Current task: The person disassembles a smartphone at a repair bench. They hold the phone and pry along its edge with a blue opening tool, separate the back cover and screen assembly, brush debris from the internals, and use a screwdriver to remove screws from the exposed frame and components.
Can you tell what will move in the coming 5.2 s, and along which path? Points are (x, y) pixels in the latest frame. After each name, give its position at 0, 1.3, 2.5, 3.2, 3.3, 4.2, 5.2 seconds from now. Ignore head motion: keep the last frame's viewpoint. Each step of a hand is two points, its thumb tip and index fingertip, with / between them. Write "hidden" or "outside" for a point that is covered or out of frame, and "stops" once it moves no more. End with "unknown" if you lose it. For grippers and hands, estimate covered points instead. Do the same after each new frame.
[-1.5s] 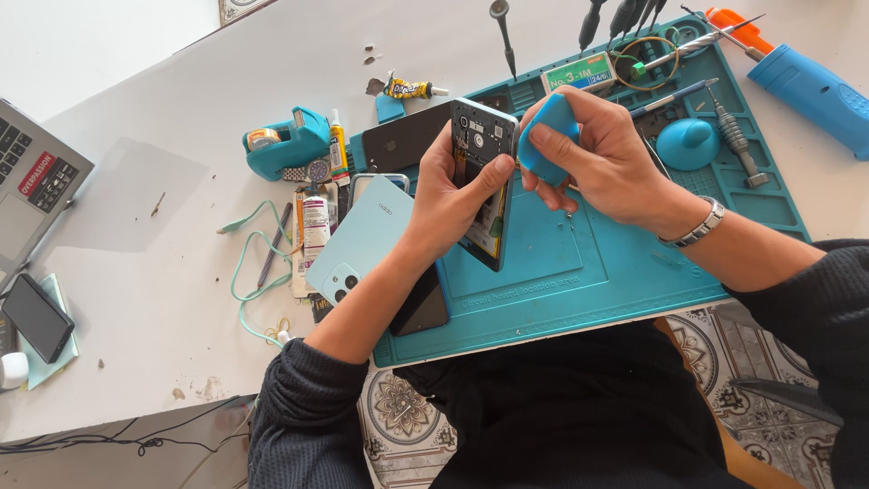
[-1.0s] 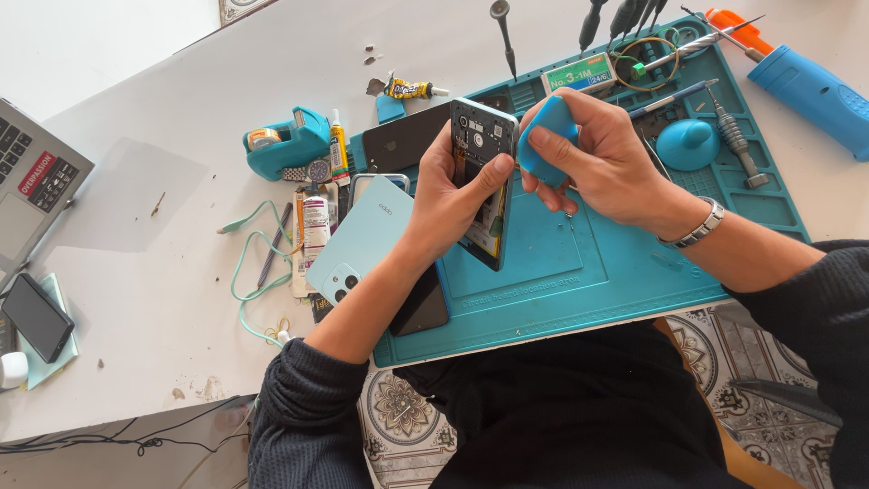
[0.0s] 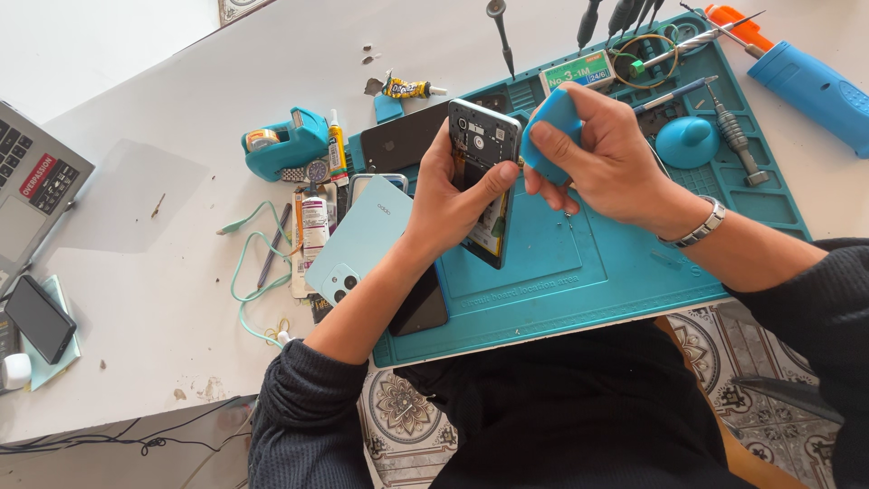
opened smartphone body with battery: (485, 183) (484, 185) (476, 184) (469, 185) (466, 186) (444, 165) (433, 162)
light blue phone midframe: (487, 177) (486, 178) (477, 178) (469, 178) (466, 180) (444, 160) (433, 158)
blue plastic pry card: (550, 136) (550, 145) (534, 159) (523, 161) (521, 160) (503, 196) (495, 216)
left hand: (511, 168)/(493, 134) (516, 176)/(497, 135) (495, 162)/(483, 138) (490, 174)/(473, 138) (488, 173)/(472, 138) (455, 138)/(443, 128) (435, 131)/(434, 124)
right hand: (536, 131)/(537, 142) (531, 150)/(532, 153) (522, 152)/(525, 169) (516, 144)/(503, 161) (513, 146)/(500, 163) (490, 184)/(492, 205) (492, 228)/(485, 226)

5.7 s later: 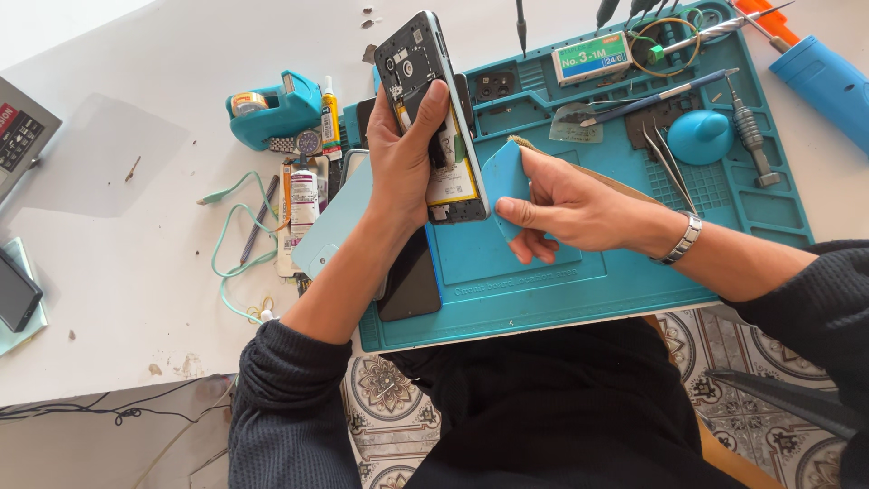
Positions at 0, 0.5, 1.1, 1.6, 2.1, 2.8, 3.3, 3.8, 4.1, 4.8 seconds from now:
opened smartphone body with battery: (433, 125) (433, 122) (420, 124) (443, 135) (469, 164) (480, 167) (486, 196) (496, 200) (501, 202) (490, 180)
light blue phone midframe: (433, 121) (433, 118) (420, 120) (442, 130) (471, 159) (483, 162) (490, 191) (500, 196) (506, 196) (493, 175)
blue plastic pry card: (505, 190) (509, 190) (510, 167) (510, 149) (540, 116) (557, 89) (547, 114) (549, 119) (548, 119) (571, 80)
left hand: (436, 90)/(433, 73) (444, 94)/(428, 75) (417, 93)/(409, 80) (426, 90)/(437, 76) (478, 130)/(479, 107) (504, 155)/(494, 112) (506, 163)/(521, 148) (518, 188)/(521, 146) (525, 192)/(524, 142) (505, 146)/(507, 132)
right hand: (500, 201)/(491, 198) (501, 205)/(498, 203) (506, 166)/(500, 177) (511, 145)/(500, 155) (544, 109)/(526, 120) (570, 61)/(549, 99) (555, 84)/(535, 123) (550, 92)/(532, 121) (548, 93)/(530, 124) (586, 47)/(564, 89)

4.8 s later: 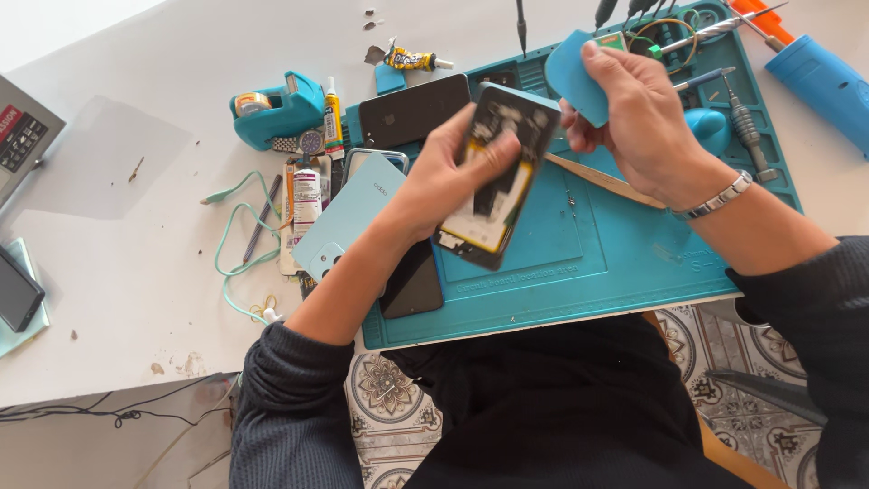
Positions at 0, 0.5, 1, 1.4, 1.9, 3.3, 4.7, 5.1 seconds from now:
opened smartphone body with battery: (496, 177) (446, 134) (481, 140) (493, 147) (491, 154) (477, 138) (475, 126) (479, 135)
light blue phone midframe: (498, 171) (446, 130) (483, 137) (504, 143) (499, 140) (487, 118) (494, 101) (495, 106)
blue plastic pry card: (576, 79) (580, 123) (583, 103) (580, 144) (584, 151) (535, 142) (541, 149) (556, 152)
left hand: (511, 143)/(512, 129) (364, 84)/(439, 45) (465, 131)/(458, 50) (502, 159)/(473, 68) (498, 162)/(459, 80) (495, 136)/(447, 73) (483, 124)/(448, 86) (482, 133)/(443, 99)
right hand: (591, 46)/(569, 87) (572, 74)/(562, 124) (519, 131)/(569, 91) (499, 168)/(562, 127) (512, 174)/(571, 132) (514, 145)/(521, 124) (524, 157)/(546, 139) (539, 154)/(555, 146)

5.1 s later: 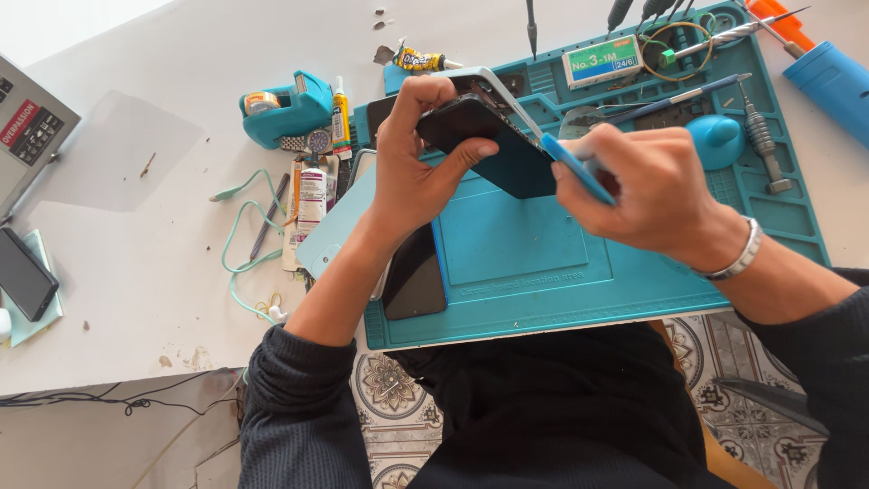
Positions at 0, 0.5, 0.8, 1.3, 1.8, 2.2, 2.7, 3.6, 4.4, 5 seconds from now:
opened smartphone body with battery: (492, 147) (493, 146) (496, 143) (499, 149) (482, 180) (468, 194) (449, 195) (410, 197) (404, 206) (402, 232)
light blue phone midframe: (511, 115) (514, 114) (521, 110) (536, 138) (518, 161) (516, 189) (501, 201) (465, 239) (463, 245) (455, 251)
blue plastic pry card: (577, 167) (576, 167) (583, 170) (586, 157) (593, 127) (567, 157) (555, 163) (490, 210) (445, 206) (408, 177)
left hand: (496, 145)/(453, 107) (496, 143)/(457, 105) (499, 135)/(458, 101) (494, 136)/(459, 113) (464, 153)/(441, 139) (447, 197)/(443, 133) (426, 210)/(435, 127) (355, 249)/(426, 117) (359, 251)/(425, 106) (319, 251)/(421, 90)
right hand: (557, 168)/(576, 160) (558, 171)/(580, 162) (562, 175)/(589, 159) (577, 169)/(605, 161) (578, 136)/(586, 128) (537, 189)/(550, 159) (529, 219)/(532, 177) (522, 209)/(481, 212) (484, 197)/(424, 221) (456, 205)/(407, 224)

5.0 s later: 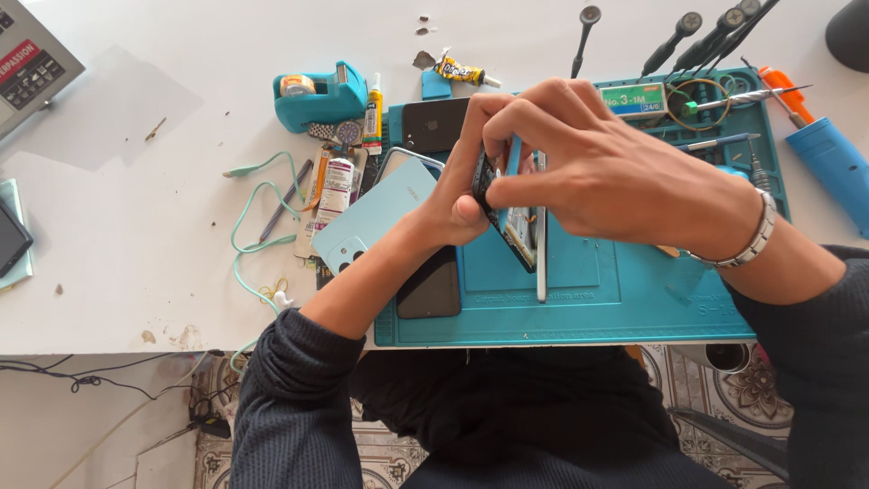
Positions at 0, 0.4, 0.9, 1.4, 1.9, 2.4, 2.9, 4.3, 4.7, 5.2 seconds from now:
light blue phone midframe: (542, 231) (544, 237) (558, 225) (555, 230) (555, 230) (554, 224) (552, 227) (556, 231) stops
blue plastic pry card: (511, 174) (514, 163) (602, 131) (648, 123) hidden hidden hidden hidden (603, 186) (665, 146)
thin dark blue metal spudger: (694, 145) (694, 145) hidden hidden hidden (650, 132) (592, 143) (553, 144) (545, 149) (639, 133)
left hand: (458, 217)/(521, 111) (460, 227)/(526, 120) (487, 239)/(537, 124) (490, 244)/(534, 133) (487, 228)/(531, 130) (480, 219)/(524, 129) (483, 225)/(522, 134) (483, 232)/(527, 137) (490, 237)/(528, 140) (484, 224)/(523, 139)
right hand: (539, 199)/(509, 207) (550, 202)/(503, 208) (589, 165)/(608, 117) (627, 154)/(641, 130) (665, 154)/(670, 128) (674, 123)/(664, 112) (618, 138)/(609, 126) (581, 126)/(562, 123) (564, 132)/(551, 133) (625, 95)/(605, 124)

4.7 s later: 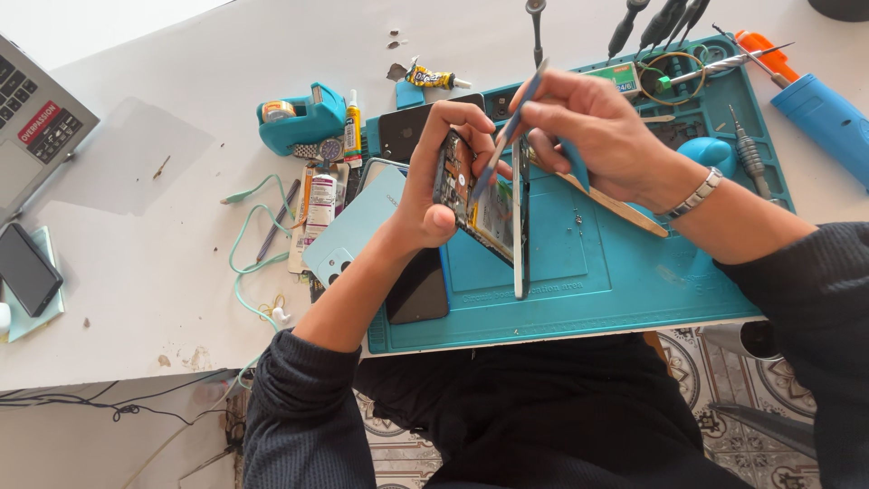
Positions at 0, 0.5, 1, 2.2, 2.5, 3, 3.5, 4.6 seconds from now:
opened smartphone body with battery: (475, 198) (474, 198) (473, 196) (353, 147) (356, 146) (397, 176) (462, 191) (455, 171)
light blue phone midframe: (519, 213) (509, 214) (513, 185) (461, 227) (463, 233) (454, 250) stops
blue plastic pry card: (576, 163) (633, 113) hidden hidden hidden hidden hidden hidden
thin dark blue metal spudger: (509, 132) (602, 102) (563, 194) (546, 227) (550, 236) (550, 210) (550, 180) (527, 175)
left hand: (442, 222)/(486, 124) (435, 210)/(481, 123) (451, 175)/(474, 112) (232, 98)/(285, 84) (239, 95)/(291, 82) (304, 108)/(363, 76) (378, 110)/(431, 76) (367, 103)/(458, 106)
right hand: (527, 113)/(516, 116) (582, 65)/(569, 99) (522, 217)/(543, 217) (504, 213)/(534, 238) (503, 236)/(537, 257) (518, 156)/(534, 177) (503, 200)/(508, 202) (517, 187)/(533, 189)

